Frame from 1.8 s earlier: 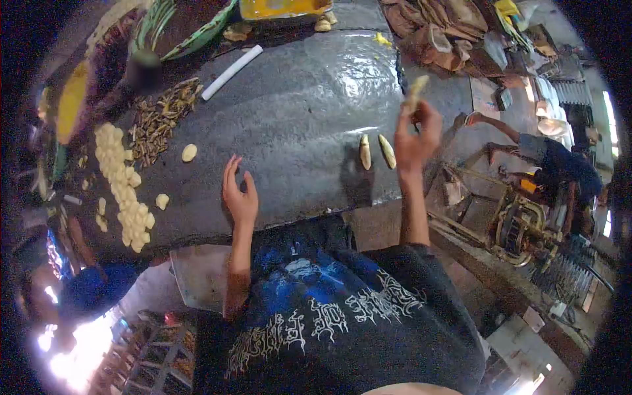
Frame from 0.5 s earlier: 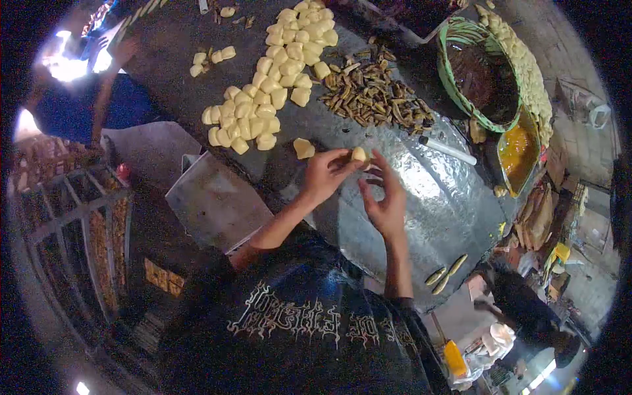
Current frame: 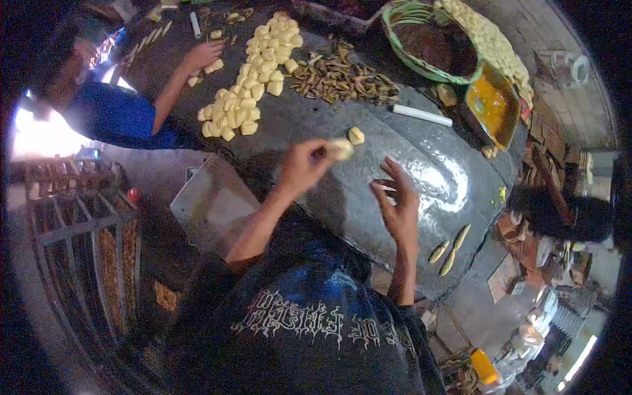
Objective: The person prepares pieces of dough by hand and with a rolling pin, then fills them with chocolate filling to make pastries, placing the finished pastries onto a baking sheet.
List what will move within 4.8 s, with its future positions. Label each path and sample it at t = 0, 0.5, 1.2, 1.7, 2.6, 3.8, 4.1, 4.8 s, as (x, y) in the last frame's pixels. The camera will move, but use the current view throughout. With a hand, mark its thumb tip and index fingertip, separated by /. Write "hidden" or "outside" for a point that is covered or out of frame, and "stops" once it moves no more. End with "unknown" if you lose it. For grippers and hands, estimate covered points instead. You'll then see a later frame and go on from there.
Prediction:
pale pastry dough piece: (339, 150) (384, 122) (454, 82) (441, 90) (413, 110) (266, 87) (284, 69) (359, 90)
dollop of chocolate filling: hidden hidden hidden hidden (404, 93) (263, 81) (283, 63) hidden
brown banana slice: hidden hidden hidden hidden hidden hidden (349, 75) (365, 81)
left hand: (336, 153)/(329, 145) (443, 272)/(442, 257) (397, 106)/(394, 63) (347, 75)/(349, 69) (391, 110)/(402, 128) (247, 89)/(260, 77) (262, 73)/(274, 61) (353, 105)/(355, 72)
right hand: (378, 182)/(387, 160) (413, 234)/(416, 218) (461, 78)/(443, 75) (438, 56)/(439, 54) (451, 117)/(402, 101) (347, 90)/(347, 85) (340, 71)/(345, 69) (390, 103)/(381, 77)

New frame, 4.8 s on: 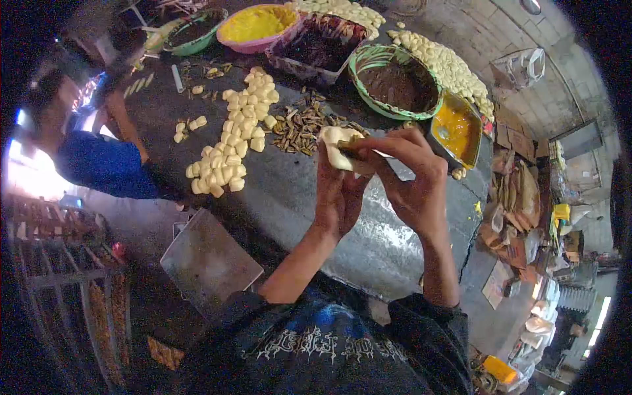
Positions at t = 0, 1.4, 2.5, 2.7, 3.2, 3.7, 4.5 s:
pale pastry dough piece: (342, 148) (365, 226) (367, 230) (367, 230) (367, 230) (367, 230) (372, 221)
white rolling pin: (392, 154) (392, 154) (383, 153) (387, 178) (366, 234) (380, 204) (395, 201)
left hand: (341, 164)/(336, 132) (366, 231)/(365, 217) (348, 215)/(347, 209) (339, 209)/(338, 202) (365, 232)/(367, 211) (382, 166)/(380, 145) (368, 246)/(373, 228)
right hand: (370, 159)/(363, 141) (377, 237)/(377, 226) (397, 163)/(394, 149) (401, 196)/(397, 183) (374, 245)/(378, 225) (405, 179)/(422, 167) (369, 243)/(377, 225)

